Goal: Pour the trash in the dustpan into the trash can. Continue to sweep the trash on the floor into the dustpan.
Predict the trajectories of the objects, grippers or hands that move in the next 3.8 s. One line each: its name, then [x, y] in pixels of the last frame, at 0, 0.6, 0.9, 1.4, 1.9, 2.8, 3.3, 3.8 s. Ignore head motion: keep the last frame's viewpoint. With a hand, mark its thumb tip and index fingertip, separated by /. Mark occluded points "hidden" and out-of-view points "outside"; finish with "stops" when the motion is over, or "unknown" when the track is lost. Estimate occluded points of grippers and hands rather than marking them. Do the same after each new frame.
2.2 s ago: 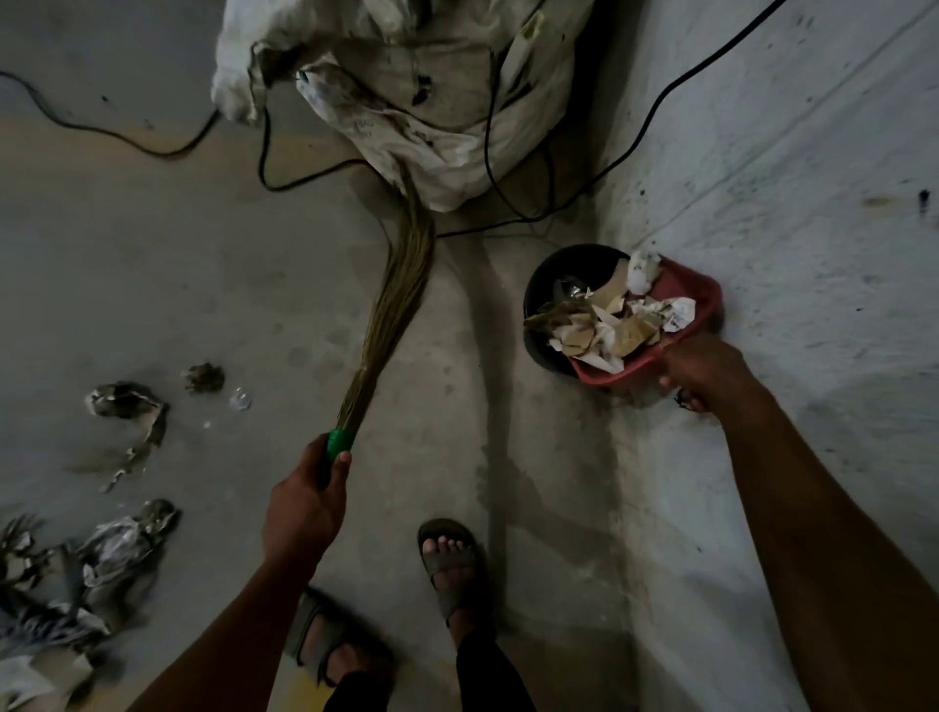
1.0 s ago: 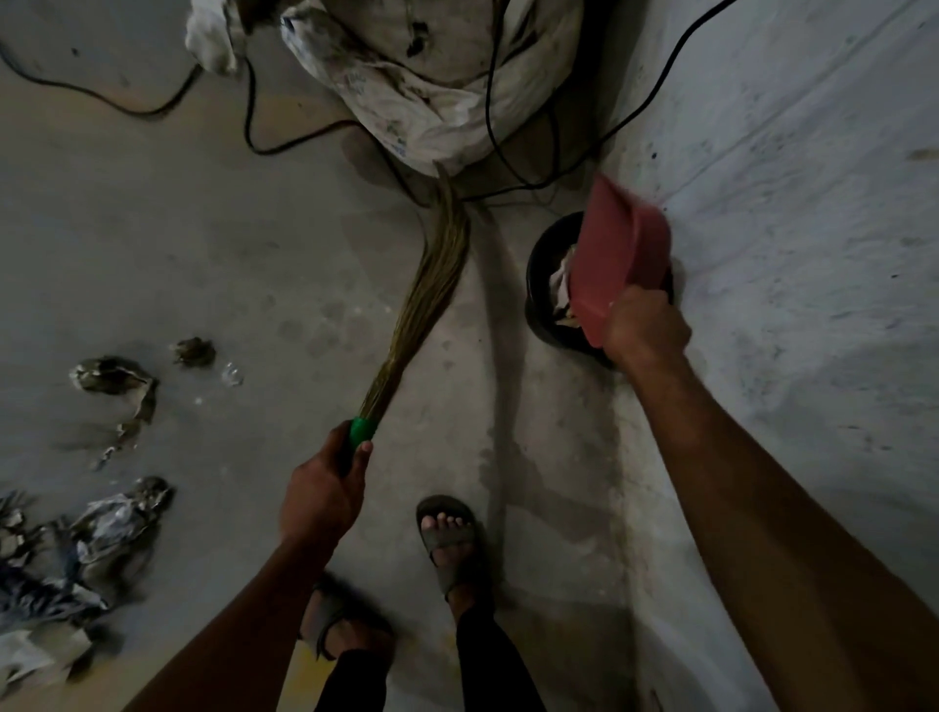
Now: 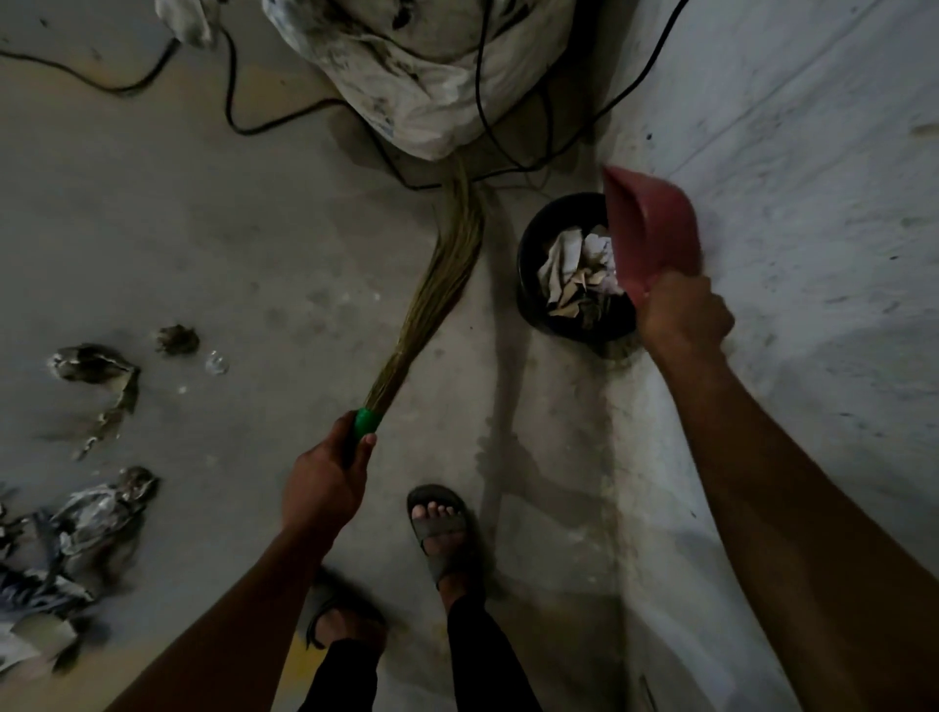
grass broom with green handle: [414, 338] [400, 338] [392, 351] [336, 374] [171, 460] outside outside [51, 632]
red plastic dustpan: [651, 235] [620, 245] [594, 249] [482, 251] [239, 389] [104, 515] [120, 518] [153, 521]
small dark debris clump: [176, 341] [176, 341] [176, 341] [176, 341] [176, 341] outside outside outside
left hand: [367, 433]/[354, 408] [352, 436]/[342, 409] [341, 447]/[330, 420] [292, 483]/[283, 459] [199, 568]/[185, 583] [60, 688]/[69, 692] [71, 663]/[79, 676] outside
right hand: [659, 301]/[668, 292] [620, 316]/[636, 309] [600, 320]/[614, 304] [487, 335]/[503, 334] [268, 428]/[283, 438] [150, 526]/[168, 540] [164, 531]/[173, 545] [186, 535]/[207, 548]

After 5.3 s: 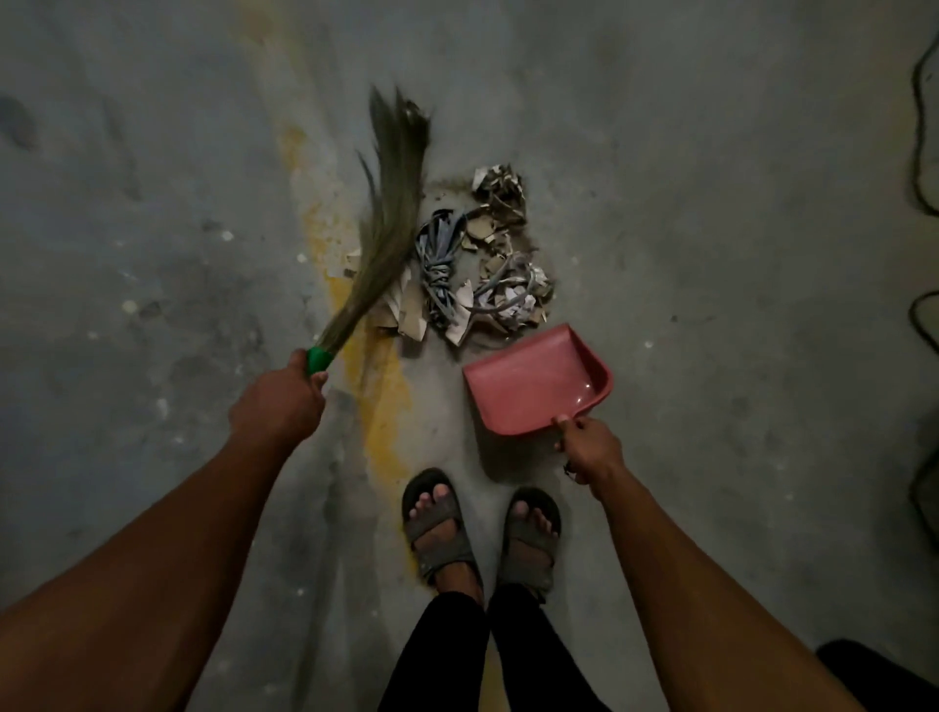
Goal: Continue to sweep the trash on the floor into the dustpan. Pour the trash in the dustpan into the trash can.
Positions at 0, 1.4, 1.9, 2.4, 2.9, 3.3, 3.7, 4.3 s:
grass broom with green handle: [370, 282] [450, 309] [478, 278] [684, 355] [857, 488] outside [938, 633] [919, 617]
red plastic dustpan: [537, 383] [527, 345] [575, 358] [747, 454] [928, 634] outside outside outside
bundle of grey straps: [439, 257] [529, 298] [594, 316] [778, 425] outside outside outside outside
small dark debris clump: [414, 114] [561, 167] [561, 167] [561, 167] [561, 167] hidden hidden hidden
left hand: [320, 369]/[304, 361] [373, 422]/[372, 399] [407, 376]/[401, 359] [594, 432]/[573, 418] [772, 528]/[737, 505] [854, 605]/[812, 578] [854, 621]/[813, 595] [835, 615]/[797, 591]
right hand: [562, 413]/[558, 437] [570, 387]/[559, 379] [629, 434]/[611, 423] [758, 563]/[737, 546] outside/[881, 703] outside outside outside

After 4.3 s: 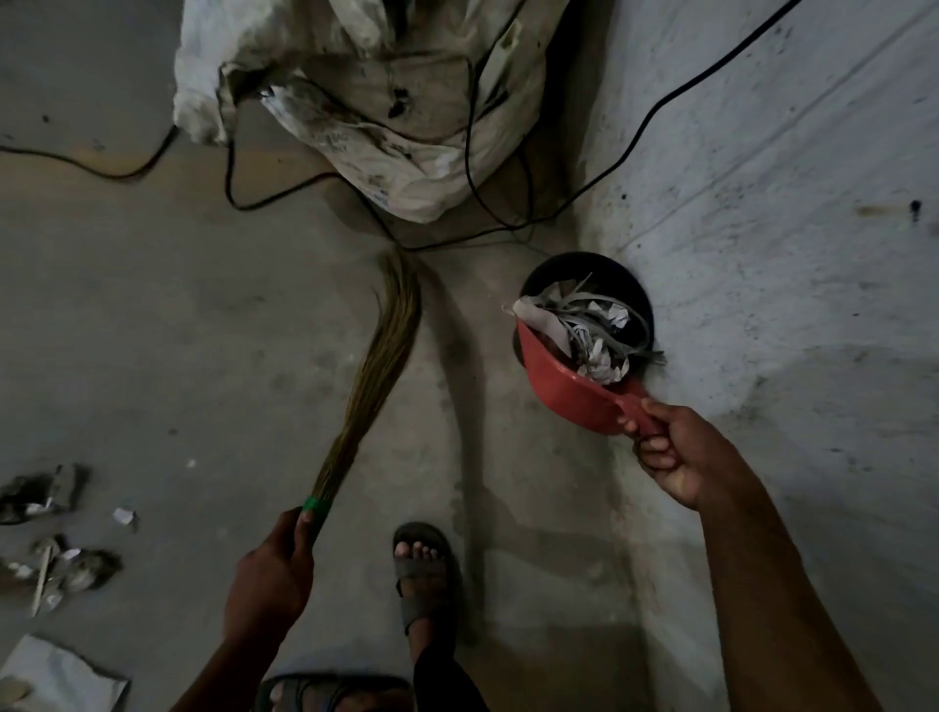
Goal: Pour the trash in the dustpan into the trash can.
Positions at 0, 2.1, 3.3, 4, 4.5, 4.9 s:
grass broom with green handle: [367, 399] [381, 402] [369, 419] [380, 419] [396, 412] [401, 417]
red plastic dustpan: [575, 386] [669, 297] [584, 325] [639, 285] [584, 271] [588, 307]
bundle of grey straps: [587, 326] [554, 323] stops
left hand: [305, 513]/[310, 511] [316, 506]/[318, 503] [305, 526]/[308, 520] [316, 528]/[317, 518] [332, 522]/[333, 513] [335, 524]/[333, 512]
right hand: [641, 406]/[624, 409] [666, 341]/[695, 330] [595, 399]/[592, 373] [626, 388]/[642, 373] [591, 386]/[601, 363] [579, 403]/[593, 383]

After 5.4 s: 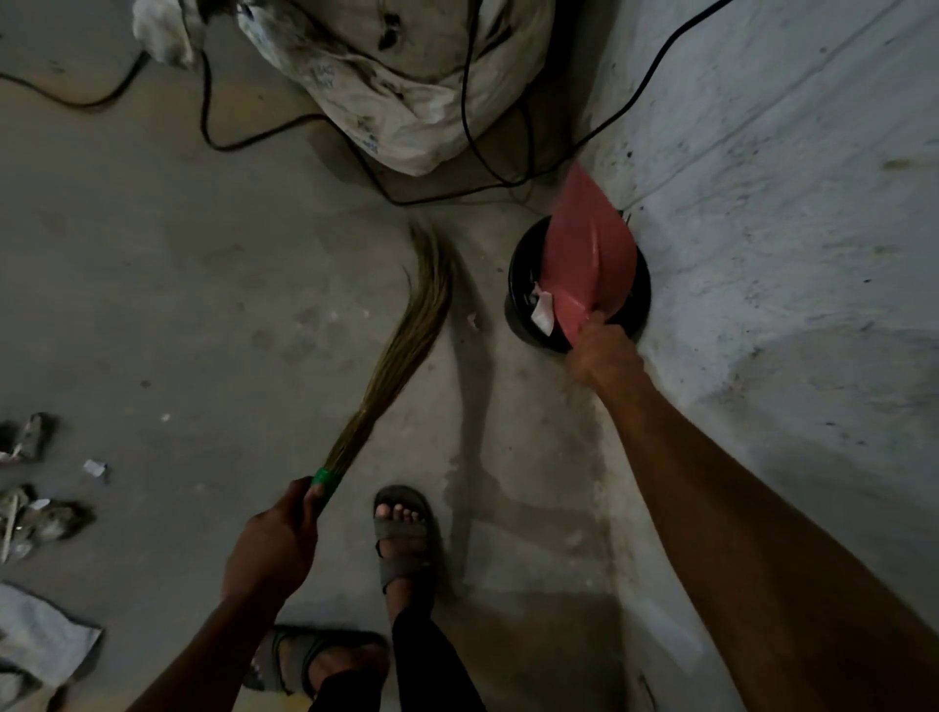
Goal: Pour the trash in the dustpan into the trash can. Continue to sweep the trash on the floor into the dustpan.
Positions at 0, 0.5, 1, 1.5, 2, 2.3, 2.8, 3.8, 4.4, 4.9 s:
grass broom with green handle: [386, 382] [389, 381] [411, 391] [342, 431] [419, 344] [385, 348] [85, 527] [275, 384] outside outside
red plastic dustpan: [587, 255] [622, 265] [637, 248] [612, 231] [552, 233] [505, 270] [347, 323] [381, 303] [182, 354] [34, 501]
crumpled dirty paper wad: [22, 437] [22, 437] [22, 437] [22, 437] [22, 437] [22, 437] [22, 437] [22, 437] outside outside
left hand: [314, 489]/[315, 480] [311, 483]/[313, 474] [333, 508]/[333, 487] [310, 561]/[310, 567] [398, 449]/[391, 450] [381, 441]/[370, 441] [122, 649]/[112, 663] [285, 494]/[282, 495] outside outside
right hand: [575, 348]/[599, 324] [607, 353]/[624, 344] [612, 334]/[636, 321] [574, 349]/[590, 335] [525, 351]/[539, 338] [494, 378]/[508, 363] [362, 421]/[371, 406] [382, 379]/[395, 373] [223, 439]/[242, 420] [106, 564]/[125, 542]

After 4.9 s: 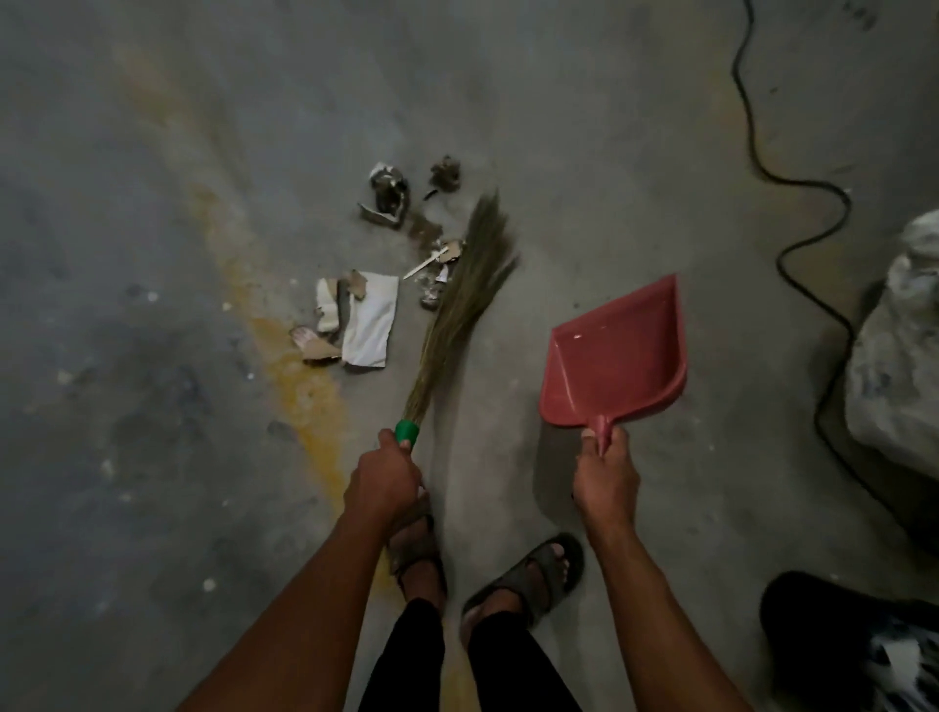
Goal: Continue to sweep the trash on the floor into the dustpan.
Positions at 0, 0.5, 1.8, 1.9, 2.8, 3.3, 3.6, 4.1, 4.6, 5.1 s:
grass broom with green handle: [437, 352] [292, 397] [309, 331] [297, 312] [362, 221] [311, 235] [292, 206] [305, 176] [331, 189] [369, 226]
red plastic dustpan: [616, 360] [524, 329] [488, 314] [486, 315] [465, 340] [457, 345] [454, 343] [443, 364] [452, 340] [457, 310]
white paper sheet: [370, 319] [370, 319] [370, 319] [370, 319] [370, 319] [370, 319] [370, 319] [370, 319] [370, 319] [421, 296]
crumpled dirty paper wad: [384, 195] [384, 195] [384, 195] [384, 195] [384, 195] [384, 195] [384, 195] [384, 195] [384, 195] [405, 196]
brown cardboard scrap: [312, 345] hidden [379, 268] [376, 266] [376, 266] [376, 266] [376, 266] [376, 266] [376, 266] [376, 277]
left hand: [406, 451]/[393, 450] [258, 535]/[262, 533] [304, 459]/[291, 451] [287, 439]/[276, 431] [329, 288]/[325, 295] [288, 331]/[283, 333] [283, 267]/[273, 275] [273, 227]/[262, 244] [267, 239]/[255, 240] [286, 266]/[282, 254]
right hand: [592, 433]/[595, 429] [517, 409]/[517, 410] [488, 383]/[489, 381] [484, 382]/[488, 377] [469, 385]/[467, 399] [460, 394]/[450, 422] [466, 394]/[457, 416] [469, 396]/[471, 426] [472, 372]/[469, 408] [476, 343]/[489, 358]

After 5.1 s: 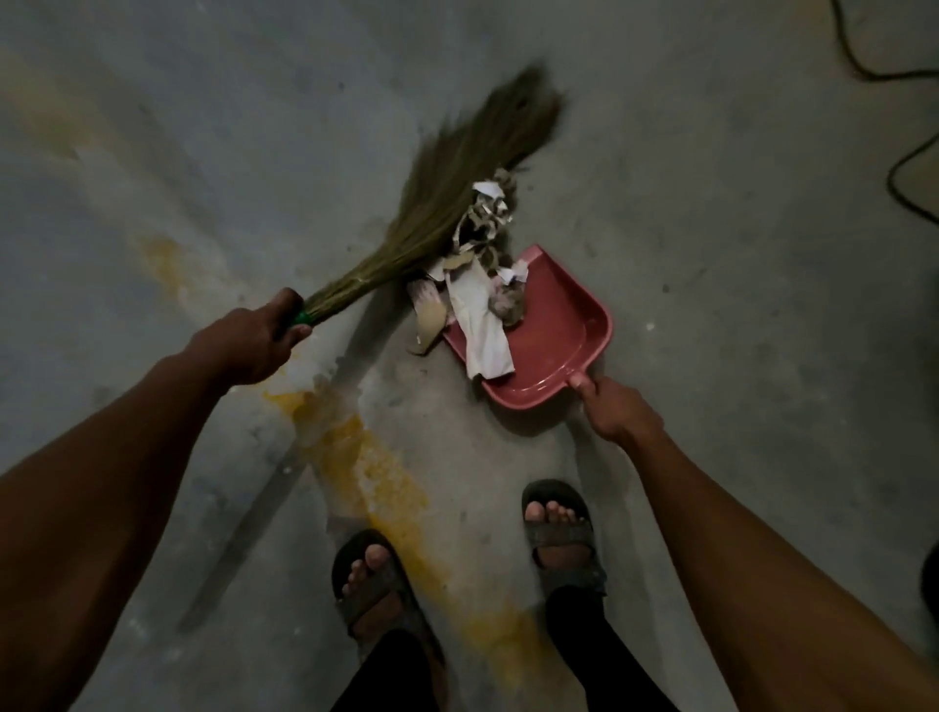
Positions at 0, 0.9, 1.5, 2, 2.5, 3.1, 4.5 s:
grass broom with green handle: [403, 247] [453, 298] [380, 353] [495, 397] [460, 370] [524, 356] [591, 446]
red plastic dustpan: [536, 332] [563, 331] [557, 400] [544, 401] [572, 410] [624, 405] [690, 458]
white paper sheet: [480, 320] [535, 370] [540, 442] [533, 439] [561, 455] [611, 449] [634, 482]
crumpled dirty paper wad: [487, 208] [573, 315] [574, 382] [569, 379] [591, 380] [643, 374] [702, 434]
brown cardboard scrap: [427, 314] [440, 358] [440, 358] [488, 367] [537, 377] [601, 366] hidden
left hand: [307, 327]/[296, 311] [348, 422]/[342, 398] [331, 491]/[317, 501] [434, 537]/[422, 531] [388, 522]/[373, 520] [444, 441]/[424, 444] [478, 549]/[459, 545]
right hand: [578, 374]/[587, 384] [600, 392]/[597, 407] [611, 459]/[610, 464] [593, 449]/[595, 454] [628, 471]/[625, 471] [681, 457]/[675, 461] [725, 513]/[714, 515]

